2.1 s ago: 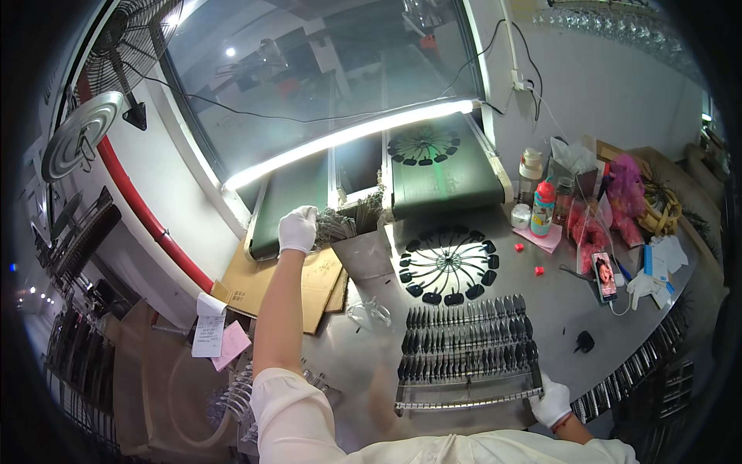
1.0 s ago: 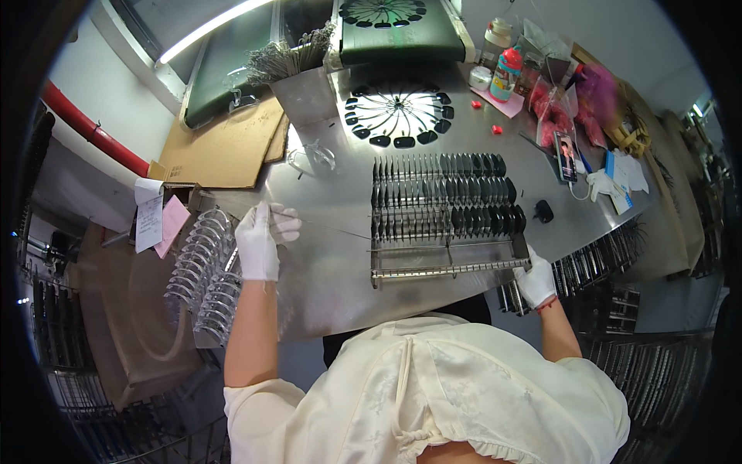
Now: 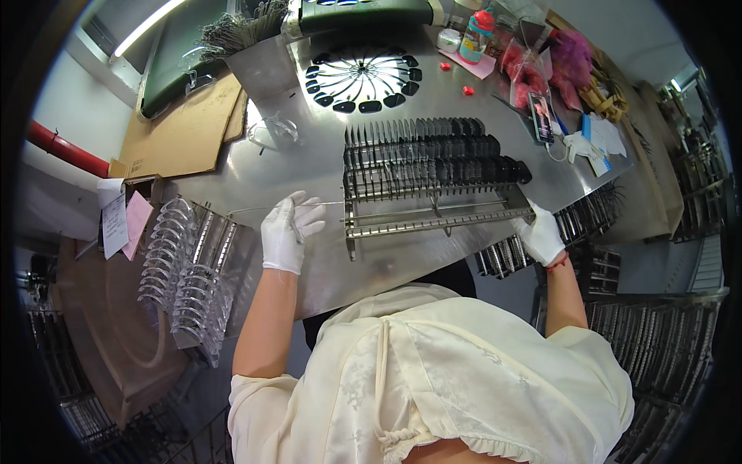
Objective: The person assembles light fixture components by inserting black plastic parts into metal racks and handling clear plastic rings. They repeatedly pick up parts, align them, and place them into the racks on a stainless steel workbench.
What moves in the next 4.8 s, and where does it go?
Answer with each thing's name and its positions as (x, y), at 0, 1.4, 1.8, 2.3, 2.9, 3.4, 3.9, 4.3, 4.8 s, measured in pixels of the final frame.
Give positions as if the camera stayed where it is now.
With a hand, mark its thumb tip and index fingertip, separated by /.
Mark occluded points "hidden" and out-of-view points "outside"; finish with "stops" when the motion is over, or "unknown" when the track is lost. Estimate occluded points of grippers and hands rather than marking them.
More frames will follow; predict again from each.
metal rack of black lenses: (429, 183) (426, 183) (424, 180) (407, 181) (378, 181) (376, 181) (385, 188) (368, 204) (394, 195)
thin metal rod: (319, 204) (316, 207) (368, 207) (360, 208) hidden hidden hidden hidden hidden
wheel of black lenses: (355, 10) (355, 10) (355, 10) (355, 10) (355, 10) (355, 10) (355, 10) (355, 25) (371, 70)
left hand: (285, 196)/(302, 194) (263, 204)/(278, 202) (317, 201)/(328, 213) (299, 195)/(311, 202) (301, 206)/(312, 203) (309, 204)/(306, 200) (321, 229)/(315, 203) (327, 238)/(319, 215) (336, 228)/(324, 204)
right hand: (514, 218)/(513, 200) (511, 220)/(510, 202) (507, 220)/(507, 200) (496, 219)/(497, 199) (462, 228)/(465, 203) (460, 197)/(467, 199) (468, 145)/(465, 143) (354, 55)/(360, 60) (380, 91)/(383, 89)

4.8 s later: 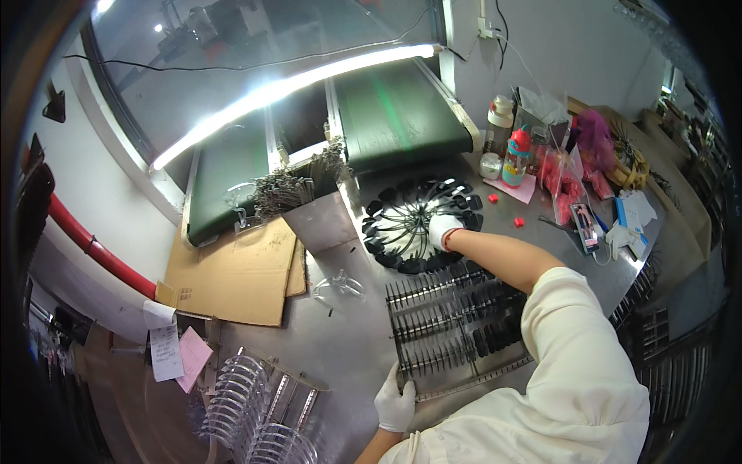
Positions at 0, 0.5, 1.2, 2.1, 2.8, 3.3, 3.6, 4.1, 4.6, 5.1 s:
metal rack of black lenses: (454, 332) (388, 398) stops
wheel of black lenses: (417, 234) (418, 220) (470, 293) stops
wheel of black lenses: (423, 215) (416, 208) (471, 283) stops
metal rack of clear lenses: (261, 412) (261, 412) (275, 423) (270, 421) (253, 432) (253, 432) (253, 432) (253, 432) (263, 418) (254, 417)
clear molded lens pair: (240, 201) (240, 201) (240, 201) (234, 234) (280, 438) outside outside (199, 449) hidden hidden
left hand: (411, 383)/(397, 362) (418, 373)/(404, 357) (338, 384)/(323, 372) (342, 398)/(331, 381) (301, 448)/(287, 439) outside outside (195, 454)/(204, 443) (195, 431)/(183, 415) (316, 419)/(298, 387)
right hand: (433, 234)/(435, 231) (439, 212)/(449, 203) (347, 296)/(344, 287) (241, 266)/(236, 240) (290, 448)/(282, 444) (290, 408)/(314, 411) (292, 412)/(319, 412) (282, 413)/(286, 404) (285, 408)/(309, 401) (281, 255)/(286, 250)

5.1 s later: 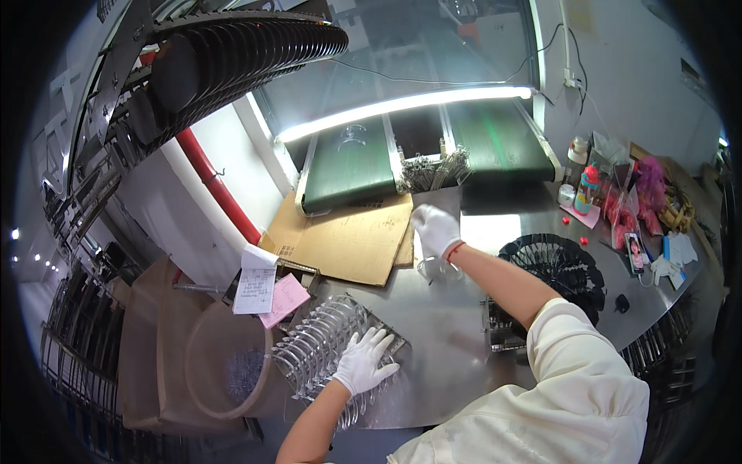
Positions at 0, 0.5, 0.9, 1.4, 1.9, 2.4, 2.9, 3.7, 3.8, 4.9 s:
metal rack of clear lenses: (334, 357) (335, 358) (337, 356) (340, 362) (340, 362) (351, 368) (348, 377) (350, 372) (350, 371) (342, 355)
thin metal rod: hidden hidden hidden (366, 307) (334, 326) (380, 194) (362, 184) (367, 179) (366, 180) hidden
clear molded lens pair: (354, 136) (354, 136) (354, 136) (354, 136) (354, 136) (354, 136) (354, 136) (349, 158) (348, 162) (342, 253)
left hand: (397, 366)/(389, 335) (399, 366)/(391, 337) (401, 358)/(394, 333) (351, 327)/(346, 317) (291, 357)/(278, 343) (289, 394)/(289, 392) (288, 405)/(288, 403) (292, 403)/(291, 400) (292, 402)/(291, 400) (250, 375)/(240, 365)
right hand: (413, 219)/(415, 217) (422, 172)/(424, 169) (416, 139)/(417, 137) (400, 277)/(403, 263) (380, 308)/(371, 304) (385, 202)/(379, 206) (374, 200)/(374, 199) (378, 190)/(373, 191) (380, 195)/(375, 197) (321, 324)/(305, 305)

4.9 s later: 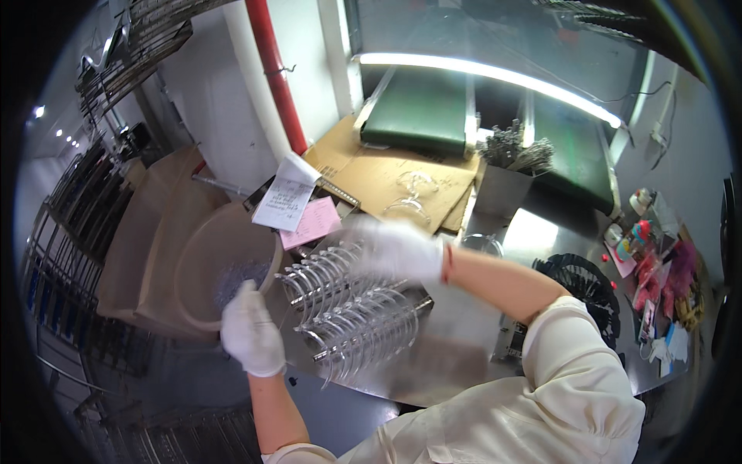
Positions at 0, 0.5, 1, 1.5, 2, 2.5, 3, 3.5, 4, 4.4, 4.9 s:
thin metal rod: hidden (218, 339) (307, 330) (522, 270) hidden hidden hidden hidden (165, 244) (178, 287) (241, 362)
clear molded lens pair: (413, 196) (412, 191) (433, 184) (539, 216) (455, 244) (279, 324) (376, 336) (394, 334) (439, 257) (422, 293) hidden
left hand: (257, 303)/(250, 290) (229, 353)/(232, 342) (380, 303)/(387, 289) (512, 242)/(535, 226) (436, 255)/(428, 245) (268, 331)/(273, 335) (367, 340)/(367, 340) (367, 340)/(373, 344) (170, 251)/(155, 249) (194, 294)/(198, 285) (205, 355)/(216, 349)
right hand: (359, 267)/(348, 239) (419, 205)/(413, 192) (486, 237)/(452, 205) (573, 273)/(538, 230) (519, 253)/(500, 244) (416, 292)/(422, 302) (400, 291)/(386, 326) (403, 325)/(395, 328) (446, 273)/(446, 278) (429, 290)/(435, 294) (432, 289)/(441, 292)

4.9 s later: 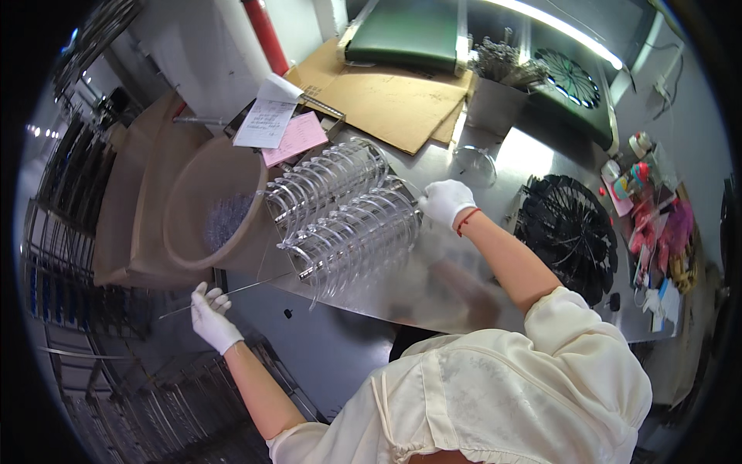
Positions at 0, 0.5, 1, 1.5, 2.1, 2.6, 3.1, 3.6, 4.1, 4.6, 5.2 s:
metal rack of clear lenses: (344, 218) (327, 226) (293, 243) (291, 251) (308, 239) (321, 226) (330, 222) (342, 221) (341, 218) (331, 220) (347, 217)
thin metal rod: (230, 292) (238, 300) (250, 304) (280, 293) (279, 293) (293, 288) (291, 289) (289, 286) hidden hidden hidden
left hand: (192, 291)/(203, 283) (228, 293)/(243, 289) (238, 298)/(253, 295) (278, 284)/(292, 281) (270, 288)/(285, 287) (292, 277)/(308, 277) (275, 287)/(287, 284) (268, 288)/(274, 288) (270, 283)/(280, 286) (281, 282)/(289, 280) (293, 277)/(299, 279)
right hand: (421, 200)/(430, 204) (372, 185)/(363, 154) (299, 264)/(272, 240) (304, 259)/(278, 236) (298, 260)/(276, 236) (297, 256)/(277, 234) (323, 230)/(308, 206) (348, 209)/(333, 179) (350, 205)/(340, 177) (378, 164)/(382, 153) (419, 202)/(415, 202)

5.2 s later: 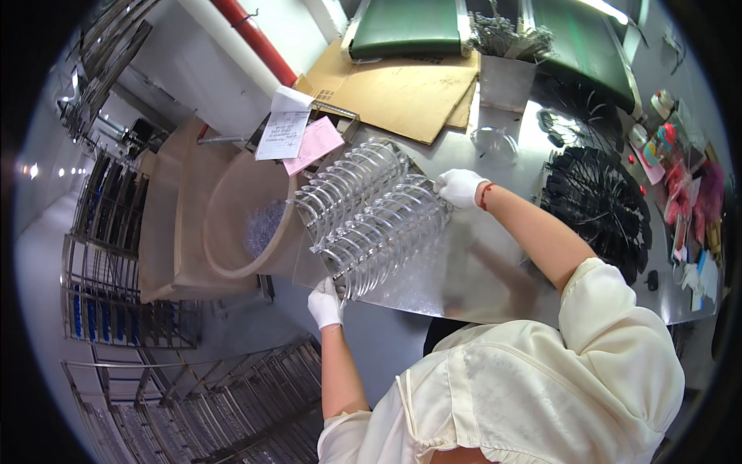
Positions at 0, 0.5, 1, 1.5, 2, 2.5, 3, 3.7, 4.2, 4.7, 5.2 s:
metal rack of clear lenses: (371, 217) (378, 216) (365, 245) (243, 267) (204, 288) (240, 289) (343, 395) (324, 437) (298, 463) (296, 462) hidden
left hand: (328, 278)/(334, 279) (352, 278)/(348, 283) (375, 274)/(368, 259) (228, 270)/(222, 273) (138, 288)/(122, 312) (163, 275)/(135, 318) (341, 409)/(316, 411) (333, 438)/(314, 454) (303, 461)/outside (355, 393)/(353, 393) (354, 306)/(349, 298)
right hand: (443, 193)/(440, 193) (456, 211)/(458, 197) (450, 269)/(440, 268) (421, 302)/(416, 297) (422, 302)/(417, 298) (420, 300)/(415, 296) (427, 283)/(422, 283) (438, 269)/(432, 270) (437, 257)/(434, 260) (444, 254)/(432, 253) unknown

